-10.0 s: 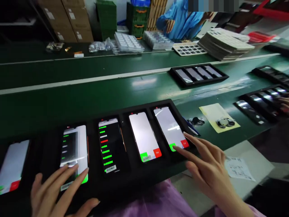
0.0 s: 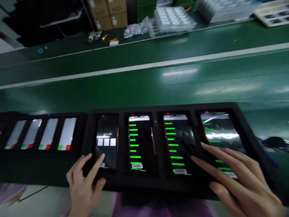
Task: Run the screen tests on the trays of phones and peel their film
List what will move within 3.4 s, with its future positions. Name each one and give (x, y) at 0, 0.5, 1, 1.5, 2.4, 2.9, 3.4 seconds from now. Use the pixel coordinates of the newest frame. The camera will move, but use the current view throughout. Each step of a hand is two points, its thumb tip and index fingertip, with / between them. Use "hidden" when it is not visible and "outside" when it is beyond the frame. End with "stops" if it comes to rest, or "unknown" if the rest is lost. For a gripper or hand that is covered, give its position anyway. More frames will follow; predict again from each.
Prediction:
left hand: (103, 176)/(102, 157) (108, 162)/(105, 146) (145, 165)/(135, 140) (146, 186)/(138, 156) (138, 177)/(138, 156) (137, 176)/(140, 158) (137, 176)/(137, 156)

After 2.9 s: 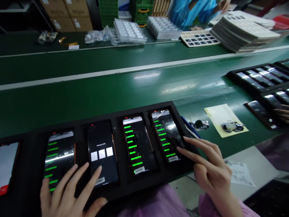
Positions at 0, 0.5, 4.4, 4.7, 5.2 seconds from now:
left hand: (101, 191)/(100, 170) (101, 190)/(99, 169) (9, 164)/(6, 151) (69, 197)/(67, 184) (81, 181)/(84, 164)
right hand: (193, 156)/(176, 147) (159, 177)/(148, 159) (220, 109)/(200, 100) (197, 161)/(182, 159) (198, 160)/(180, 157)

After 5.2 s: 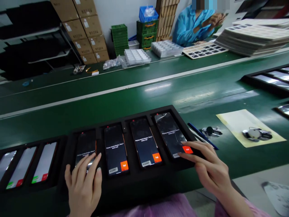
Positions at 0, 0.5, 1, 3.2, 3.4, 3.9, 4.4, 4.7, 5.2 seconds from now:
left hand: (98, 170)/(100, 156) (99, 168)/(101, 155) (98, 180)/(100, 172) (97, 140)/(101, 134) (103, 144)/(106, 138) (79, 151)/(79, 141) (80, 152)/(82, 143) (80, 151)/(81, 142) (107, 144)/(109, 137)
right hand: (196, 157)/(180, 155) (191, 158)/(177, 155) (148, 179)/(142, 164) (143, 131)/(141, 124) (142, 133)/(141, 129) (166, 126)/(160, 123) unknown

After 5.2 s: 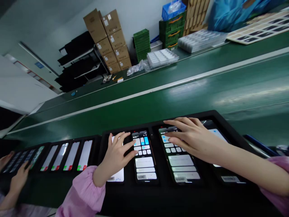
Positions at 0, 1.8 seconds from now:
black foam tray holding four phones: (161, 155) (151, 107)
left hand: (134, 149)/(136, 142) (117, 119)/(114, 118)
right hand: (169, 140)/(165, 136) (196, 102)/(193, 97)

